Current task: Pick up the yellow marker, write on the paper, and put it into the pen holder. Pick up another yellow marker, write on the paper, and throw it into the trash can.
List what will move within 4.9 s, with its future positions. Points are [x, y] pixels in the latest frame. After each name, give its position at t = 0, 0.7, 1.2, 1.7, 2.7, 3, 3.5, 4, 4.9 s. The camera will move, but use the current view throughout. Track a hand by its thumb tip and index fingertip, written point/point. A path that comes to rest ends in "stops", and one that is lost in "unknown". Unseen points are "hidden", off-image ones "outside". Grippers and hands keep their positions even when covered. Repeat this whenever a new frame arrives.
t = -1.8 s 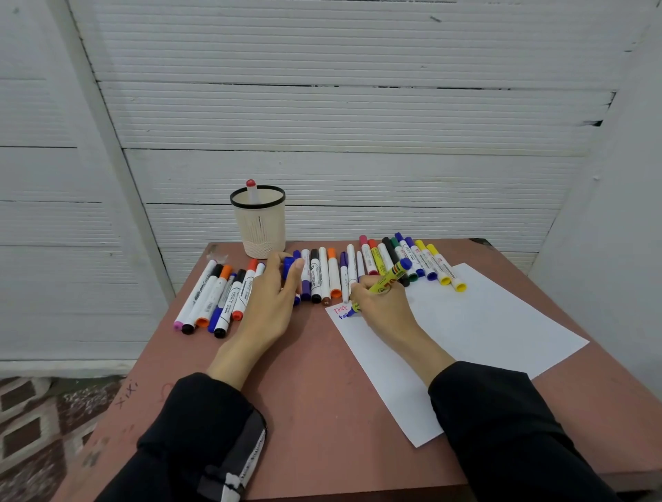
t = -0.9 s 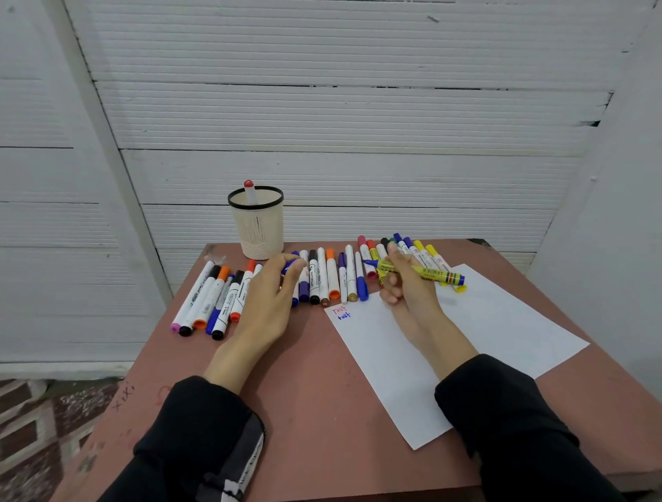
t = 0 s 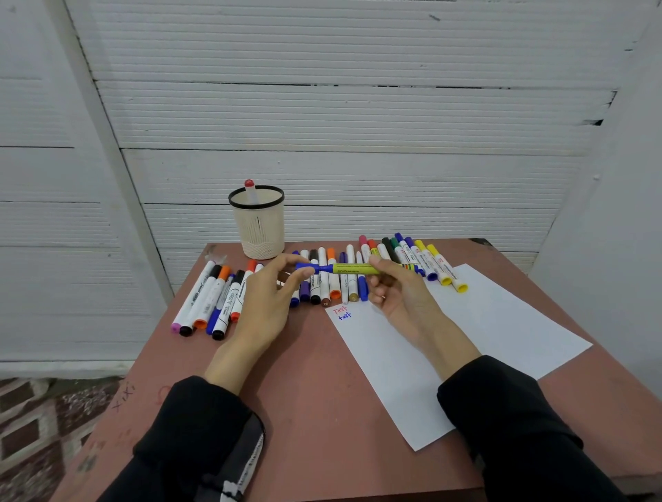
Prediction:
yellow-barrelled blue marker: [367, 269] [345, 279] [336, 285] [335, 287] [304, 246] [249, 187] [254, 187] [265, 198] [249, 204]
blue marker cap: [307, 268] [322, 272] [327, 283] [328, 286] [276, 230] [225, 165] [248, 164] [264, 190] [245, 200]
left hand: [308, 264]/[312, 261] [314, 270]/[317, 261] [321, 275]/[323, 285] [322, 280]/[322, 288] [281, 225]/[277, 222] [236, 165]/[225, 159] [253, 164]/[249, 158] [268, 214]/[259, 185] [329, 267]/[327, 255]
right hand: [367, 259]/[369, 264] [352, 284]/[344, 261] [336, 289]/[339, 278] [334, 292]/[336, 278] [357, 277]/[355, 251] [337, 270]/[332, 270] [329, 268]/[325, 264] [330, 272]/[326, 261] [400, 266]/[391, 265]

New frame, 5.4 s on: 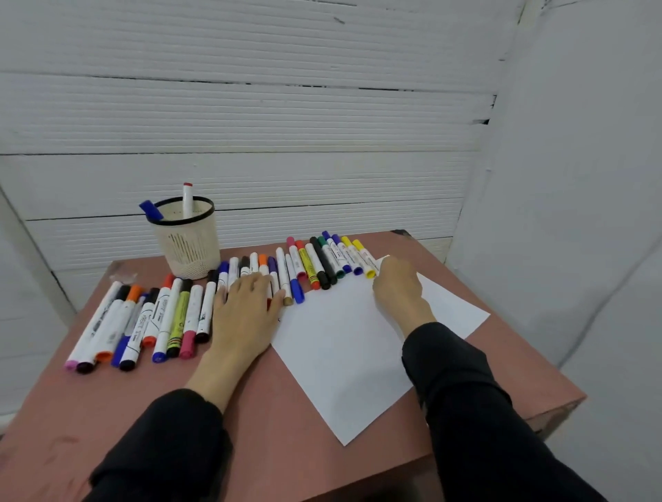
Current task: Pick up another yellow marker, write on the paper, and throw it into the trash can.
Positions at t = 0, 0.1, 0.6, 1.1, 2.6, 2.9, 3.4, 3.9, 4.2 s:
white marker with yellow ends: [367, 257] [368, 257] [297, 262] [285, 290] [290, 291] [292, 293] [293, 291] stops
yellow marker cap: [358, 244] [358, 245] [265, 268] [273, 289] [225, 249] stops
left hand: [278, 289]/[267, 278] [277, 289]/[266, 278] [265, 269]/[260, 264] [247, 308]/[254, 263] [230, 246]/[230, 256] stops
right hand: [385, 279]/[384, 270] [386, 279]/[387, 270] [333, 261]/[320, 250] [275, 291]/[289, 290] [270, 301]/[272, 306] [272, 308]/[275, 318] [271, 306]/[273, 308] [275, 300]/[276, 299] [275, 298]/[274, 298]

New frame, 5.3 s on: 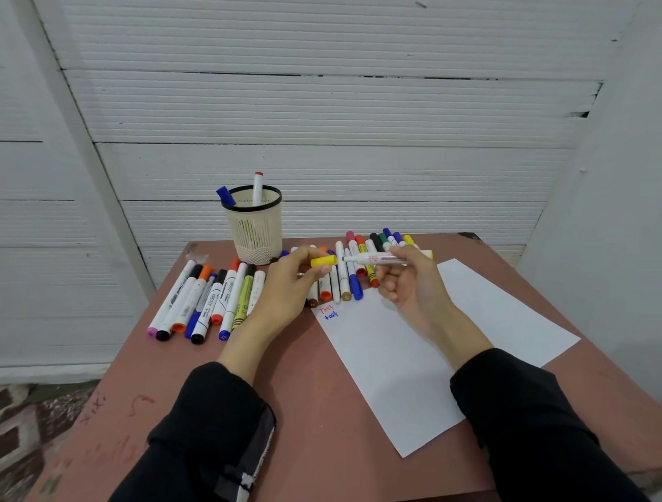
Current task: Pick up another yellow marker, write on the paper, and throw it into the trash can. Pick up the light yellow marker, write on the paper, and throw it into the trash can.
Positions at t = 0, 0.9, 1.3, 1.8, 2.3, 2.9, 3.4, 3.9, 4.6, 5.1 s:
white marker with yellow ends: [385, 258] [364, 265] [445, 243] outside [637, 473] hidden hidden hidden hidden hidden
yellow marker cap: [324, 261] [329, 260] [412, 265] outside [636, 498] hidden hidden hidden hidden hidden
white marker with light yellow ends: [412, 243] [412, 243] [412, 243] [412, 243] [412, 243] [412, 243] [412, 243] [412, 243] [404, 225] [360, 258]
light yellow marker cap: [409, 239] [409, 239] [409, 239] [409, 239] [409, 239] [409, 239] [409, 239] [409, 239] [382, 207] [338, 262]
left hand: [329, 262]/[331, 258] [333, 248]/[330, 272] [410, 256]/[405, 278] [649, 332]/[635, 334] [633, 352]/[609, 372] [634, 349]/[625, 371] [516, 259]/[531, 258] [336, 285]/[328, 268] [332, 263]/[332, 240] [330, 263]/[330, 262]
right hand: [387, 250]/[378, 261] [373, 258]/[365, 262] [465, 209]/[441, 243] outside [642, 457]/[637, 457] outside/[652, 450] [631, 263]/[609, 268] [417, 263]/[413, 245] [431, 258]/[424, 247] [374, 264]/[371, 248]

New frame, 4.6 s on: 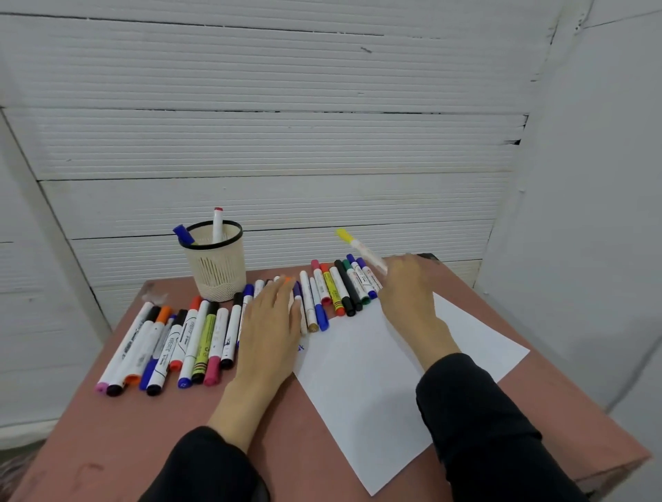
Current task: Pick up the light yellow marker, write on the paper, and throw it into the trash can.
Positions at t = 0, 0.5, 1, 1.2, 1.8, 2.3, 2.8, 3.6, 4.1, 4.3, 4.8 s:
white marker with light yellow ends: [364, 253] [323, 288] [316, 310] [316, 313] [359, 255] [335, 311] [334, 325] [338, 320] [339, 320] [339, 321] [383, 285]
light yellow marker cap: [343, 235] [303, 293] [300, 307] [299, 307] [251, 267] [249, 272] [248, 275] [250, 276] stops
left hand: [294, 297]/[293, 273] [292, 297]/[292, 295] [271, 320]/[275, 300] [278, 295]/[278, 308] [249, 269]/[253, 270] [255, 272]/[251, 278] [255, 275]/[251, 281] [256, 276]/[252, 280] stops
right hand: [391, 284]/[383, 274] [336, 295]/[332, 278] [300, 311]/[310, 306] [296, 314]/[308, 316] [346, 275]/[334, 259] [303, 299]/[311, 320] [313, 322]/[323, 341] [317, 313]/[328, 329] [321, 314]/[327, 331] [320, 314]/[327, 329] [360, 265]/[356, 275]

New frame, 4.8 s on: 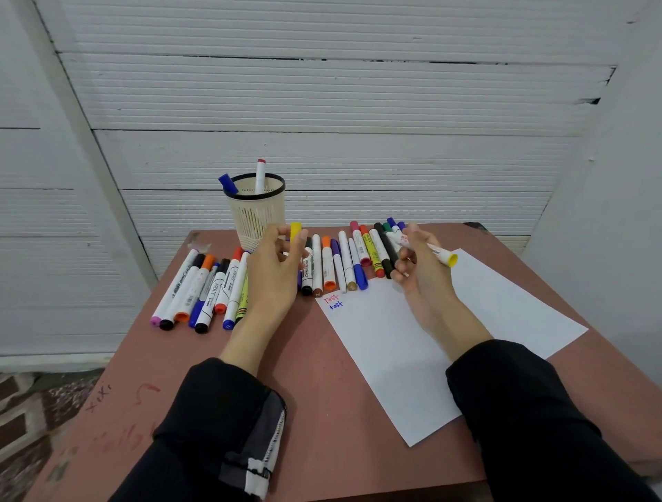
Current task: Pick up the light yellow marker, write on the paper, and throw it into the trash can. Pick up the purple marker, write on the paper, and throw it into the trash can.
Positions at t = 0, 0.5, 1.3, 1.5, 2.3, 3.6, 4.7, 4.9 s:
white marker with light yellow ends: [428, 248] [372, 247] [362, 261] [360, 265] [355, 274] outside hidden hidden
light yellow marker cap: [295, 230] [309, 242] [339, 259] [346, 263] [347, 272] [639, 300] hidden hidden
left hand: [303, 227]/[299, 232] [306, 244]/[318, 234] [330, 253]/[336, 248] [337, 252]/[342, 256] [341, 254]/[345, 268] [560, 266]/[555, 273] [615, 337]/[594, 345] [625, 327]/[609, 333]
right hand: [408, 224]/[403, 234] [382, 243]/[369, 242] [369, 262]/[364, 249] [350, 271]/[350, 243] [344, 275]/[345, 260] outside [628, 464]/[613, 457] outside/[644, 410]

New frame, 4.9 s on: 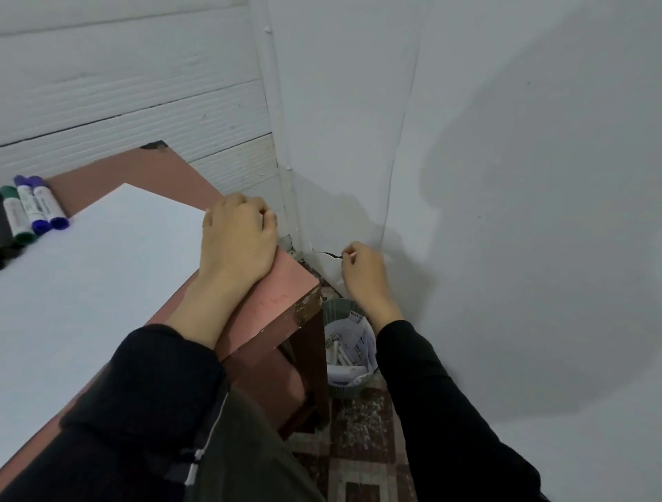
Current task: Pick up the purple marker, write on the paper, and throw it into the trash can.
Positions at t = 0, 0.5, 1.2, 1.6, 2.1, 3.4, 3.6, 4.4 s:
white marker with purple ends: [49, 203] [49, 203] [49, 203] outside outside outside outside outside
purple marker cap: [36, 182] [36, 182] [36, 182] outside outside outside outside outside
left hand: [265, 206]/[268, 215] outside outside outside outside outside outside outside
right hand: [349, 252]/[341, 258] [151, 179]/[130, 183] [52, 227]/[52, 204] outside outside outside outside outside

